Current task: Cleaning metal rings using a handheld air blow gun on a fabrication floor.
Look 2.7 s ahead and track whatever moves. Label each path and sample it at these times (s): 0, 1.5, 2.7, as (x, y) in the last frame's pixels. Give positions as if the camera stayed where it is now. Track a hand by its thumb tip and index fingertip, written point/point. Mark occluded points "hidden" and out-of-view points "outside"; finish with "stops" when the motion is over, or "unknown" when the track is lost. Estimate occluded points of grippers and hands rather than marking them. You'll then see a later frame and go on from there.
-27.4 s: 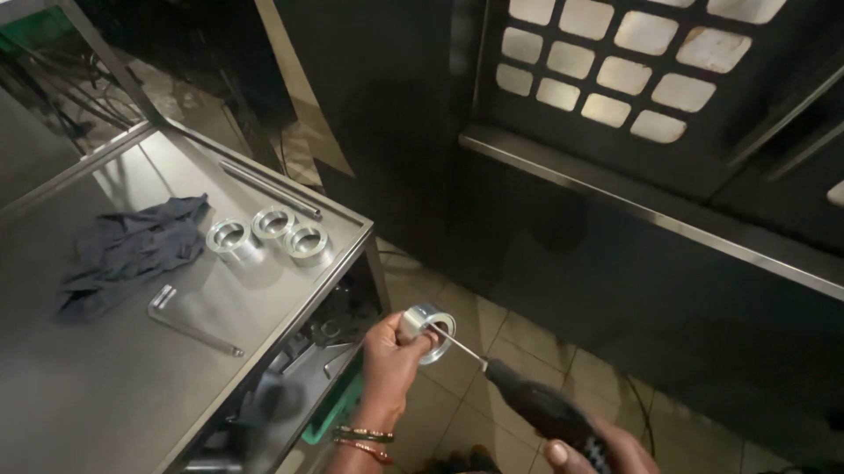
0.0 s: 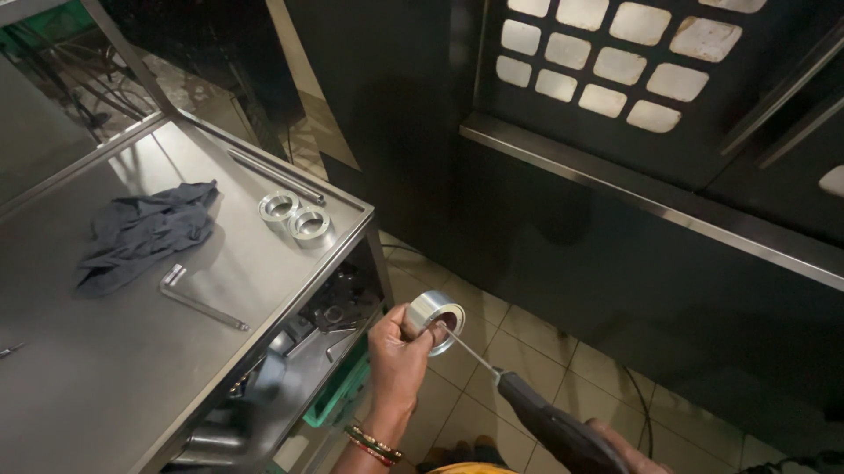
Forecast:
shiny metal ring: (435, 323) (418, 310) (420, 311)
left hand: (442, 326)/(438, 313) (420, 308)/(418, 295) (431, 312)/(424, 299)
right hand: (626, 455)/(593, 445) (609, 445)/(594, 428) (613, 444)/(595, 428)

